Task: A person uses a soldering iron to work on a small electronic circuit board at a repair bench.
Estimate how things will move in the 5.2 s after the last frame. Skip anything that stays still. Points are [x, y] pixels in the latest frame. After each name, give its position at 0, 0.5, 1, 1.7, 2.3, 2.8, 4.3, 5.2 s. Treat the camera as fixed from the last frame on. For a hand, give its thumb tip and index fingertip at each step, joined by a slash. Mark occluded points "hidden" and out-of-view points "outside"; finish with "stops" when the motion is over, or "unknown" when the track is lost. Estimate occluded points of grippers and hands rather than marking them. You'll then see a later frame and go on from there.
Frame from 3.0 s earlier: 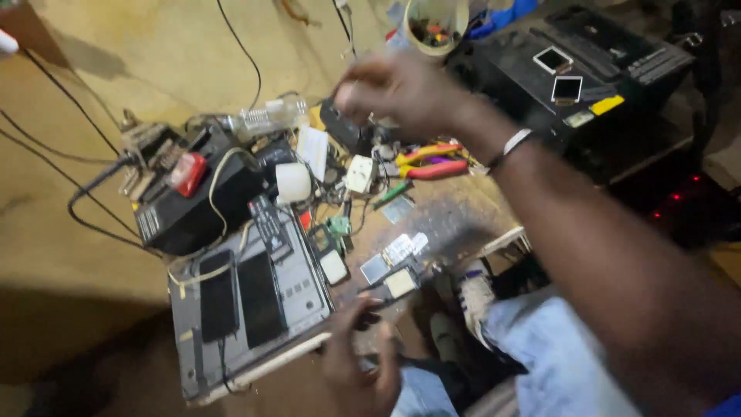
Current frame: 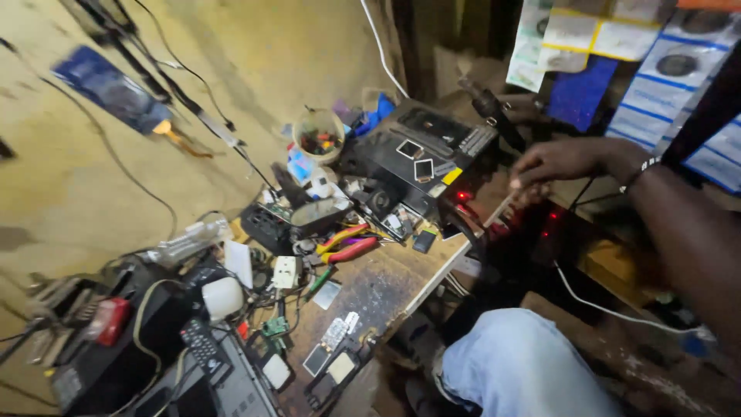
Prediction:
black soldering iron: hidden hidden hidden [422, 270] [412, 276] [402, 275] [394, 284] [393, 285]
green-handled screwdriver: [318, 283] [318, 283] [318, 283] [318, 283] [302, 262] [305, 338] [321, 337] [321, 320]
right hand: [512, 181]/[511, 193] [675, 155]/[670, 147] unknown

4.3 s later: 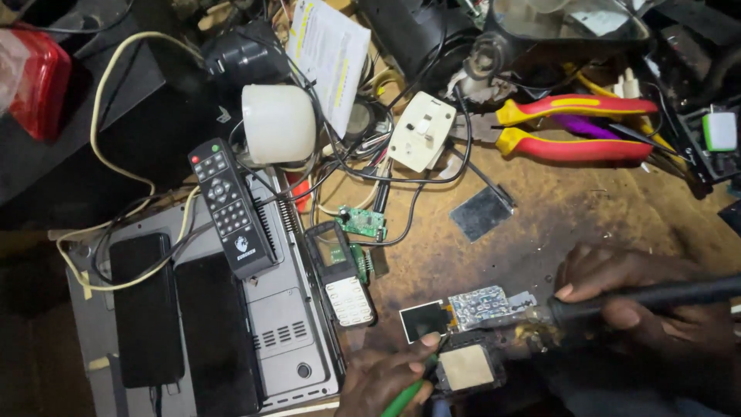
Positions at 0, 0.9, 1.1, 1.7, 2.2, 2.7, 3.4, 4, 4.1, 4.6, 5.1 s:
left hand: [427, 398]/[426, 361] [435, 393]/[434, 351] [437, 386]/[434, 347] [437, 378]/[437, 352] [444, 382]/[441, 352] [441, 388]/[438, 353] [439, 373]/[438, 353] [441, 369]/[440, 344] [441, 372]/[439, 347] [444, 375]/[438, 350] [439, 371]/[440, 350]
right hand: [615, 311]/[564, 296] [582, 310]/[551, 300] [582, 303]/[553, 302] [588, 306]/[558, 301] stops

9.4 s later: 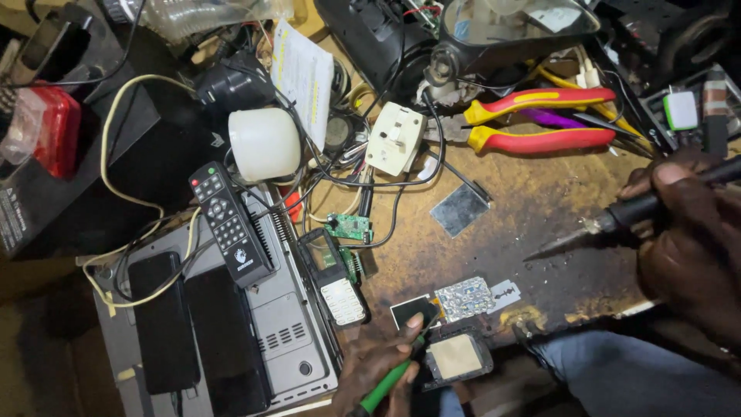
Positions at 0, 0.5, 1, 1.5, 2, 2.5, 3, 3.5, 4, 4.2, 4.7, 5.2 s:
black soldering iron: [643, 207] [639, 212] [633, 214] [635, 214] [568, 264] [558, 274] [554, 278] stops
right hand: [673, 168]/[634, 199] [650, 175]/[625, 211] [640, 179]/[621, 212] [646, 177]/[620, 215] [562, 264]/[537, 260] [549, 277]/[524, 273] [541, 282]/[521, 279] stops

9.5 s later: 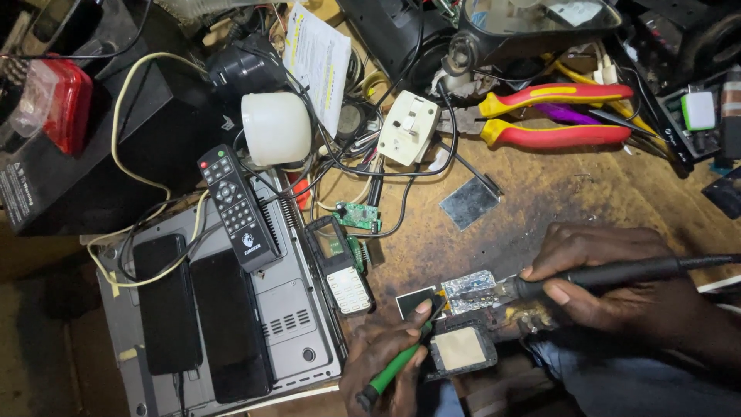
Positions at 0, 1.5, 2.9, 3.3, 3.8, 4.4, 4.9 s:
right hand: [546, 285]/[531, 283] [544, 300]/[530, 294] [551, 288]/[533, 283] stops

